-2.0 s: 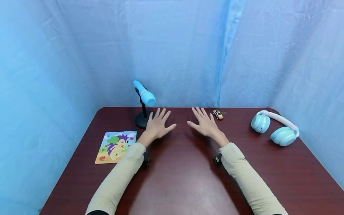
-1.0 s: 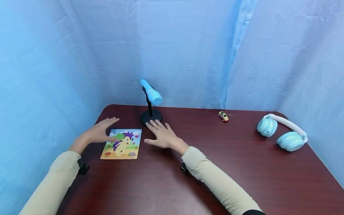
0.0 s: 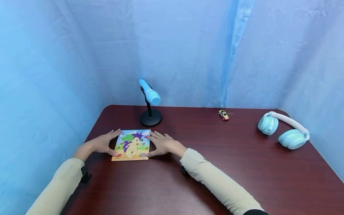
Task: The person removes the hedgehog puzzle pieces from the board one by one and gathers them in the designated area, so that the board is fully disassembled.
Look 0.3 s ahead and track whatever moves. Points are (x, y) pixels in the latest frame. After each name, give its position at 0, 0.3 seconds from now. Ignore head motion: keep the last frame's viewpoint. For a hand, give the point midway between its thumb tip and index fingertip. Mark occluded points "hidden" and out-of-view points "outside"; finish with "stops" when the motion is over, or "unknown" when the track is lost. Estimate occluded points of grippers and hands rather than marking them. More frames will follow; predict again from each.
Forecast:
hedgehog puzzle board: (132, 145) (146, 145)
blue and green puzzle piece: (125, 137) (137, 136)
purple and green puzzle piece: (134, 136) (147, 136)
puzzle piece with pink butterfly: (144, 136) (156, 136)
left hand: (125, 142) (138, 142)
right hand: (150, 144) (163, 144)

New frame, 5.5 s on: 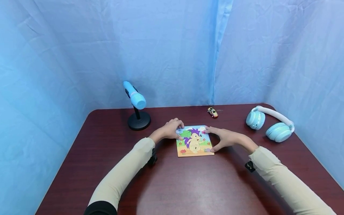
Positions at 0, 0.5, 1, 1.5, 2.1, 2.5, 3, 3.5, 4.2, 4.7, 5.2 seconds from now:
blue and green puzzle piece: (184, 133) (184, 133) (184, 133) (184, 132) (184, 133) (184, 132) (184, 133) (183, 132) (166, 134) (143, 140) (138, 138)
left hand: (186, 133) (187, 133) (187, 133) (187, 132) (187, 132) (188, 132) (187, 132) (187, 131) (171, 132) (147, 138) (141, 137)

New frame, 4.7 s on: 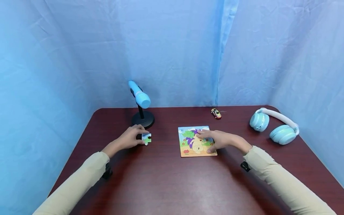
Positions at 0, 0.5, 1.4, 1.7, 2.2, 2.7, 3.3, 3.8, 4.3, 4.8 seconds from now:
left hand: (151, 137) (145, 136) (145, 135) (151, 131) (180, 131) (196, 131) stops

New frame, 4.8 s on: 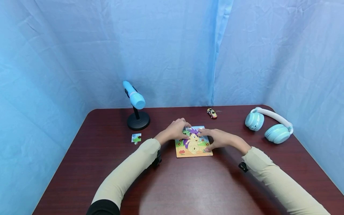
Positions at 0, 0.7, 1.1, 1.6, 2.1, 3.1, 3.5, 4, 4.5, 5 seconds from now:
purple and green puzzle piece: (191, 131) (191, 131) (187, 131) (172, 131) (157, 135) (151, 136) stops
left hand: (194, 132) (194, 131) (190, 131) (174, 131) (159, 135) (153, 135) stops

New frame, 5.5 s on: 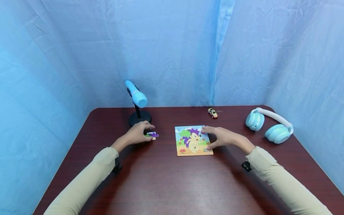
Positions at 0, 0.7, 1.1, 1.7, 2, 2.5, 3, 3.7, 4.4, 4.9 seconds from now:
left hand: (157, 132) (190, 133) (198, 131) (201, 131) (202, 131) (202, 131) (202, 131) (202, 131) (202, 131) (198, 130)

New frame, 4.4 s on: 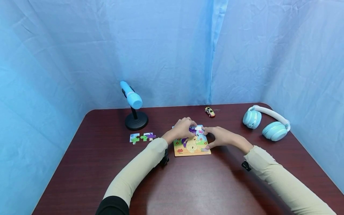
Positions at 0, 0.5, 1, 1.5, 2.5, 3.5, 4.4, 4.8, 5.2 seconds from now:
puzzle piece with pink butterfly: (198, 130) (195, 130) (180, 130) (165, 133) (162, 136) (162, 136) (158, 133) stops
left hand: (199, 130) (195, 130) (181, 129) (167, 133) (163, 135) (164, 134) (185, 139) stops

